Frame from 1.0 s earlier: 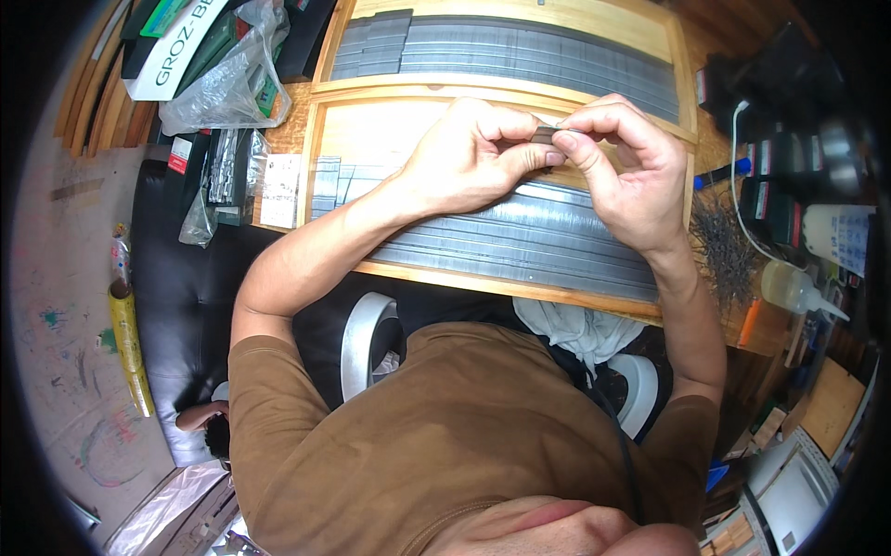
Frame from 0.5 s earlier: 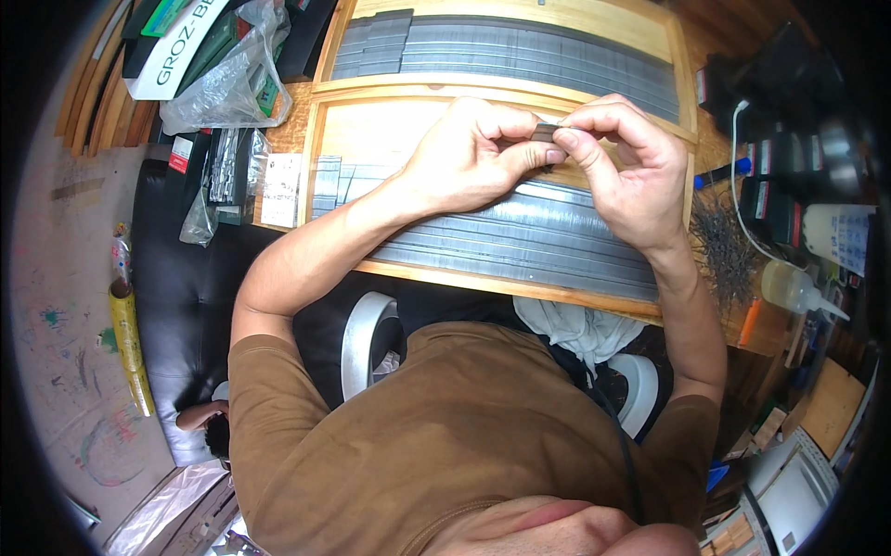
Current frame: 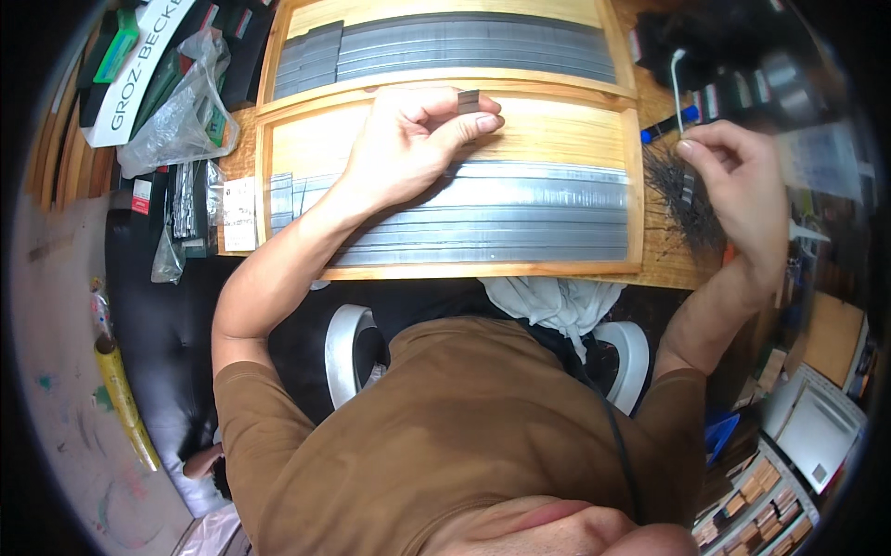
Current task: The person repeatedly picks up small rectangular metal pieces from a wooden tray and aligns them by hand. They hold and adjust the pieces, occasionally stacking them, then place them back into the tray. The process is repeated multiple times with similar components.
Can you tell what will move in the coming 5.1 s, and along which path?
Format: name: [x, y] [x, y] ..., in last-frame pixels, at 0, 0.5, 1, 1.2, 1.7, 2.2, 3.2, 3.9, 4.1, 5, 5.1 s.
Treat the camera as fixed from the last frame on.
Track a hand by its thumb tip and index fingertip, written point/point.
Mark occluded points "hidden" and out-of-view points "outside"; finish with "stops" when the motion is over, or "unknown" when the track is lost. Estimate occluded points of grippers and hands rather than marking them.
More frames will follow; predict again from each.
stack of thin gray metal pieces: [469, 103] [497, 304] [530, 324] [535, 311] [535, 306] [535, 307] [507, 322] [502, 324] [509, 324] [500, 321] [500, 321]
left hand: [487, 123]/[495, 111] [506, 324]/[516, 310] [544, 323]/[546, 319] [552, 310]/[553, 307] [548, 306]/[553, 302] [547, 307]/[551, 303] [512, 329]/[519, 315] [507, 328]/[513, 318] [511, 328]/[519, 315] [502, 327]/[510, 313] [503, 327]/[510, 314]
right hand: [686, 137]/[682, 133] [518, 304]/[519, 294] [523, 377]/[545, 363] [522, 364]/[524, 355] [515, 356]/[519, 345] [524, 356]/[525, 349] [510, 326]/[508, 317] stops

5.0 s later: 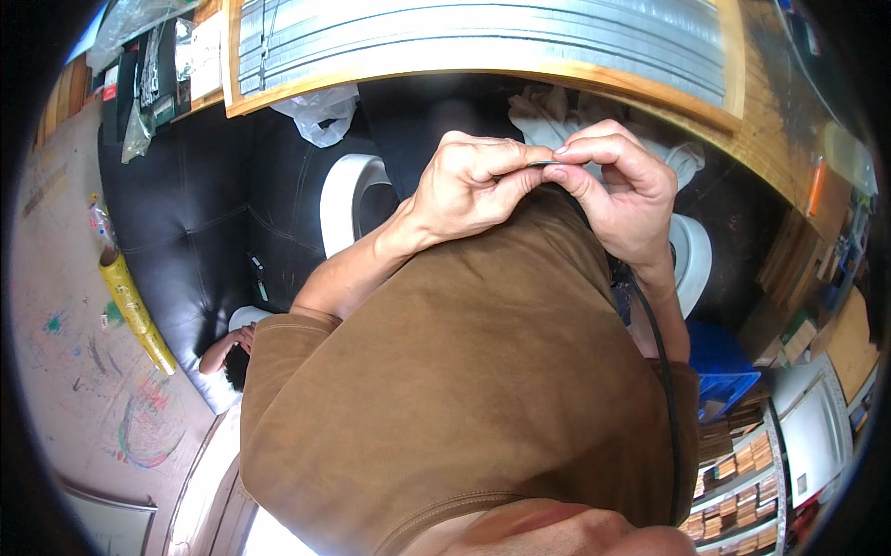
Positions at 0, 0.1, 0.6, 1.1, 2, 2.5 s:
right hand: [550, 172]/[557, 156] [550, 172]/[558, 158] [549, 170]/[560, 159] [554, 167]/[562, 160] [829, 169]/[836, 163] [558, 168]/[567, 153]

